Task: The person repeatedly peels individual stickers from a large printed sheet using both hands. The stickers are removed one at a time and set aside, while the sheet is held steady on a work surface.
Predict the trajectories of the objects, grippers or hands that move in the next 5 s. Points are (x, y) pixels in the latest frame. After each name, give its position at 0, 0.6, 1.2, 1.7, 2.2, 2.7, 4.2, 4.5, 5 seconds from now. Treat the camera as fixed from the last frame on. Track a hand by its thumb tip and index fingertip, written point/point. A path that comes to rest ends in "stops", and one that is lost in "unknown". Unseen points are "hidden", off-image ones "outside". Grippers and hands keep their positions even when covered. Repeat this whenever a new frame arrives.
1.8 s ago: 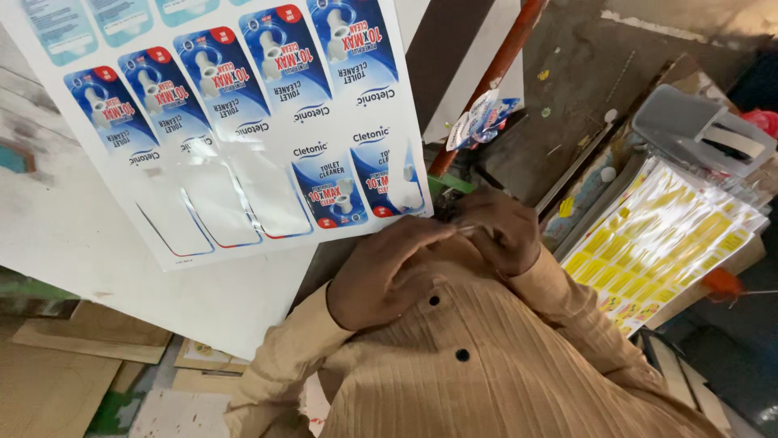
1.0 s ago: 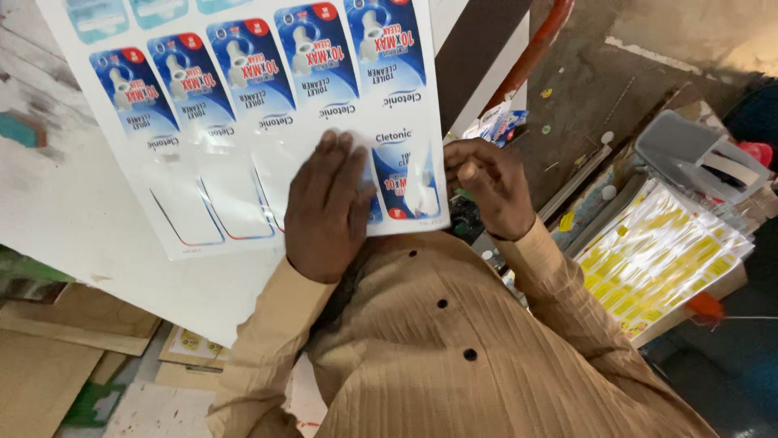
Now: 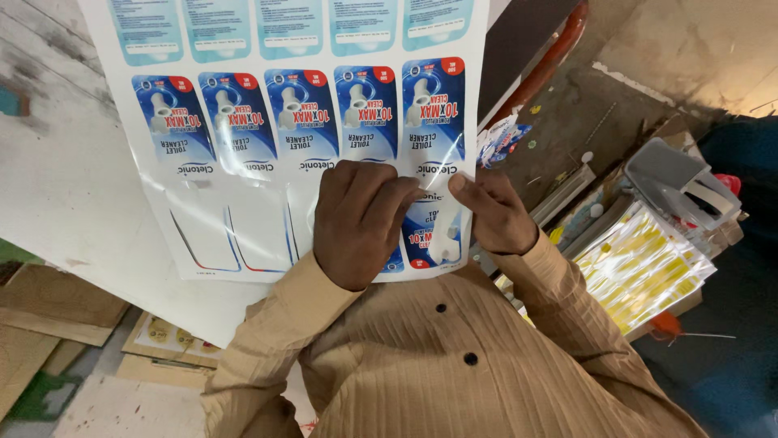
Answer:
large printed sticker sheet: (295, 103) (321, 85) (319, 97) (321, 96) (325, 91) (321, 90) (301, 80) (305, 72) (300, 71)
blue toilet cleaner sticker: (434, 221) (477, 201) (466, 204) (465, 200) (570, 185) (543, 148) hidden hidden hidden
left hand: (415, 194)/(411, 182) (447, 197)/(449, 188) (415, 172)/(418, 128) (427, 183)/(435, 151) (434, 185)/(447, 163) (397, 189)/(406, 170) (442, 226)/(442, 214) (449, 204)/(463, 196) (469, 192)/(485, 158)
right hand: (458, 179)/(433, 189) (478, 171)/(467, 158) (450, 191)/(460, 176) (469, 196)/(480, 198) (584, 176)/(579, 167) (532, 154)/(537, 126) (462, 197)/(444, 192) (485, 191)/(453, 172) (479, 193)/(451, 171)

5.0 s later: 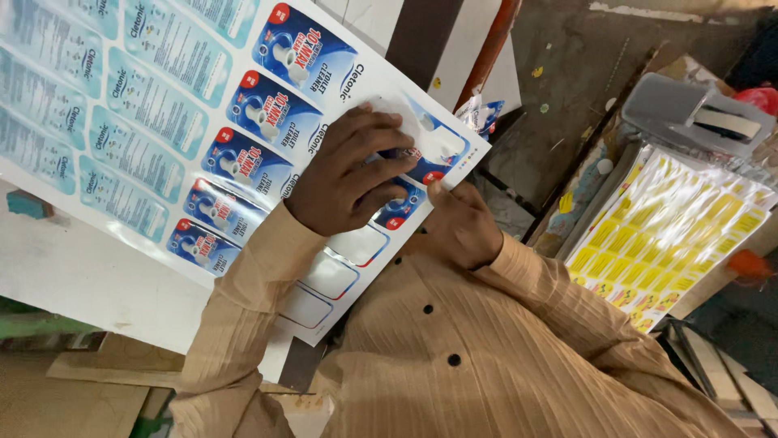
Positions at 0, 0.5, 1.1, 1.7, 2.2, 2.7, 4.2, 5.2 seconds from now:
large printed sticker sheet: (219, 140) (208, 143) (201, 140) (196, 139) (206, 132) (207, 133) (209, 135) (203, 153)
left hand: (412, 197)/(412, 160) (399, 185)/(401, 177) (394, 172)/(398, 163) (353, 99)/(349, 102) (283, 139)/(269, 125) (398, 188)/(421, 160) (398, 226)/(394, 201) (341, 150)/(287, 104)
right hand: (439, 188)/(409, 174) (417, 208)/(397, 190) (409, 201)/(392, 193) (406, 196)/(390, 183) (436, 164)/(417, 149) (448, 166)/(421, 161) (418, 228)/(401, 217) (471, 121)/(395, 113)

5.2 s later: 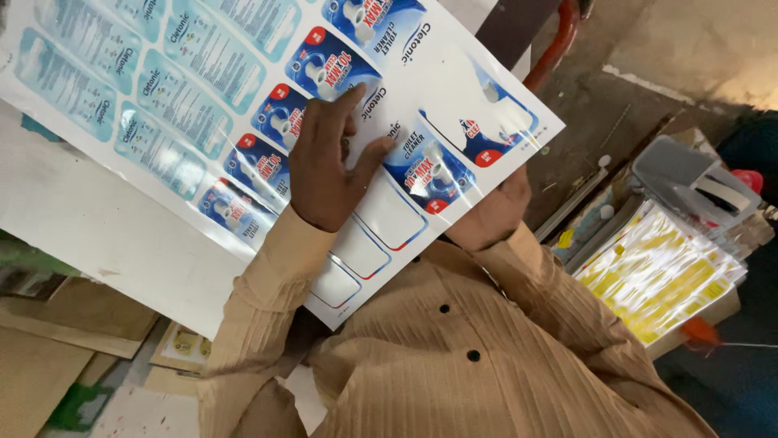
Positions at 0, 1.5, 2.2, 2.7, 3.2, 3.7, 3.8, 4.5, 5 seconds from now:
large printed sticker sheet: (267, 112) (262, 125) (249, 126) (250, 128) (262, 130) (256, 127) (254, 124) (252, 127) (256, 108)
blue toilet cleaner sticker: (425, 168) (423, 194) (404, 189) (393, 190) (391, 189) (403, 184) (407, 181) (398, 188) (410, 190)
left hand: (393, 143)/(361, 88) (403, 170)/(406, 158) (380, 158)/(391, 145) (371, 181)/(377, 173) (333, 162)/(335, 153) (405, 191)/(391, 170) (408, 181)/(397, 170) (380, 168)/(363, 181) (344, 173)/(388, 128)
right hand: (517, 146)/(447, 122) (512, 155)/(434, 155) (435, 189)/(423, 160) (398, 197)/(395, 158) (396, 167)/(402, 162) (408, 154)/(402, 148) (415, 149)/(402, 131) (420, 185)/(397, 132) (467, 203)/(472, 194)

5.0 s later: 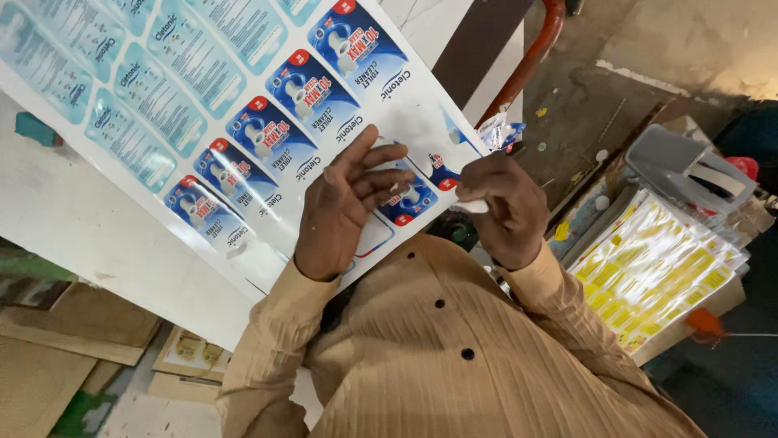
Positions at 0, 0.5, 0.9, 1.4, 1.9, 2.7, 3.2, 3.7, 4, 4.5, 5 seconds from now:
large printed sticker sheet: (237, 116) (237, 116) (237, 116) (247, 125) (260, 122) (269, 96) (280, 88) (266, 98) (249, 96) (262, 107) (252, 104)
blue toilet cleaner sticker: (402, 192) (402, 192) (402, 192) (402, 192) (402, 192) (453, 116) (457, 132) (451, 148) (423, 147) (406, 137) (423, 133)
left hand: (332, 168)/(377, 125) (312, 217)/(320, 140) (310, 188)/(303, 158) (353, 192)/(347, 165) (400, 229)/(401, 203) (396, 167)/(407, 119) (423, 169)/(441, 161) (427, 175)/(429, 169) (400, 170)/(412, 155) (398, 145)/(381, 115) (338, 101)/(337, 92)
right hand: (457, 198)/(462, 187) (514, 152)/(519, 149) (478, 129)/(535, 95) (440, 228)/(430, 201) (440, 218)/(419, 195) (476, 179)/(451, 146) (447, 193)/(438, 161) (438, 208)/(427, 186) (409, 227)/(393, 233) (400, 169)/(417, 144) (420, 141)/(436, 139)

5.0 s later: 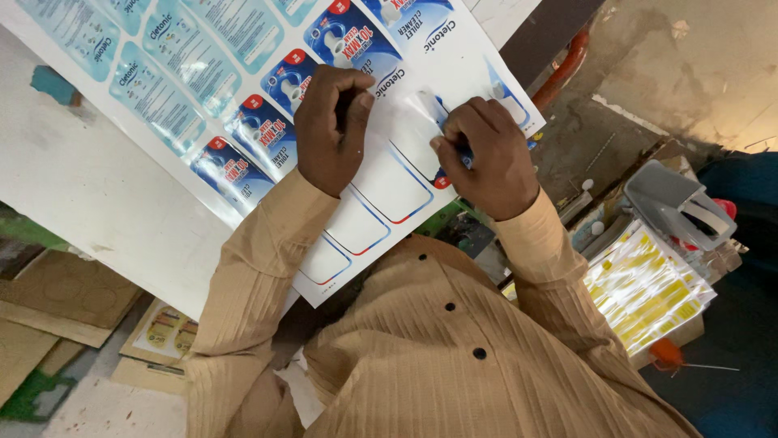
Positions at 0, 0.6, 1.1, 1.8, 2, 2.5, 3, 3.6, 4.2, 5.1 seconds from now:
large printed sticker sheet: (274, 85) (274, 82) (283, 81) (278, 74) (287, 76) (291, 64) (366, 78) (361, 66) (361, 75) (388, 106)
blue toilet cleaner sticker: (447, 136) (452, 142) (448, 144) (448, 156) (417, 123) (536, 163) hidden hidden hidden hidden
blue toilet cleaner sticker: (413, 12) (413, 12) (413, 12) (413, 12) (413, 12) (413, 12) (413, 12) (413, 12) (413, 12) (420, 191)
left hand: (365, 93)/(366, 84) (411, 135)/(405, 95) (427, 134)/(415, 126) (401, 133)/(409, 124) (377, 115)/(379, 103) (390, 193)/(389, 139) (406, 222)/(428, 183) (444, 182)/(449, 127) (416, 208)/(423, 169) (422, 222)/(423, 205)
right hand: (439, 144)/(458, 144) (441, 156)/(462, 148) (464, 126)/(457, 123) (458, 166)/(452, 129) (456, 167)/(451, 131) (518, 166)/(543, 136) (589, 130)/(524, 123) (510, 133)/(491, 127) (425, 217)/(418, 208) (438, 214)/(423, 211)

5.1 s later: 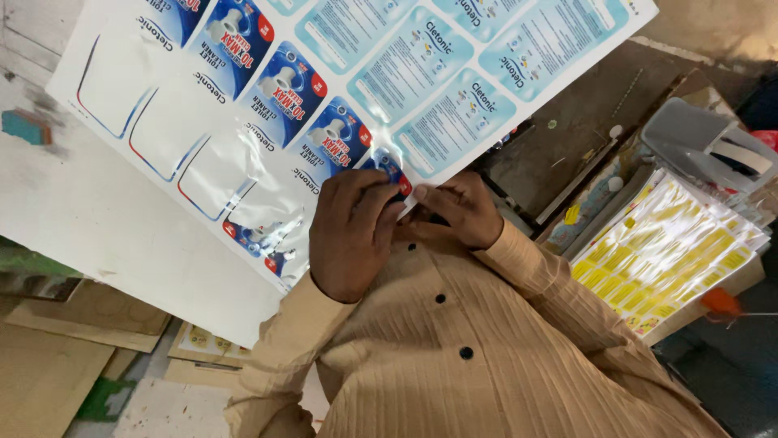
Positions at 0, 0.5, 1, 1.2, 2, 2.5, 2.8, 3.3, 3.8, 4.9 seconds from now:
large printed sticker sheet: (346, 85) (335, 86) (329, 81) (327, 81) (306, 84) (304, 88) (306, 95) (303, 98) (303, 99) (294, 105)
blue toilet cleaner sticker: (384, 174) (367, 185) (366, 177) (364, 180) (360, 179) (358, 171) (347, 172) (319, 175) (319, 173) (331, 185)
left hand: (398, 205)/(394, 187) (384, 214)/(380, 201) (377, 203)/(372, 198) (366, 200)/(359, 194) (352, 207)/(342, 200) (363, 190)/(346, 185) (375, 199)/(358, 199) (349, 211)/(335, 210) (368, 226)/(356, 211) (326, 229)/(292, 175)
right hand: (423, 192)/(408, 191) (412, 213)/(395, 197) (408, 202)/(399, 211) (406, 203)/(393, 205) (385, 162)/(368, 144) (377, 165)/(364, 143) (382, 158)/(370, 145) (377, 177)/(362, 153) (384, 208)/(368, 162) (359, 198)/(351, 167)

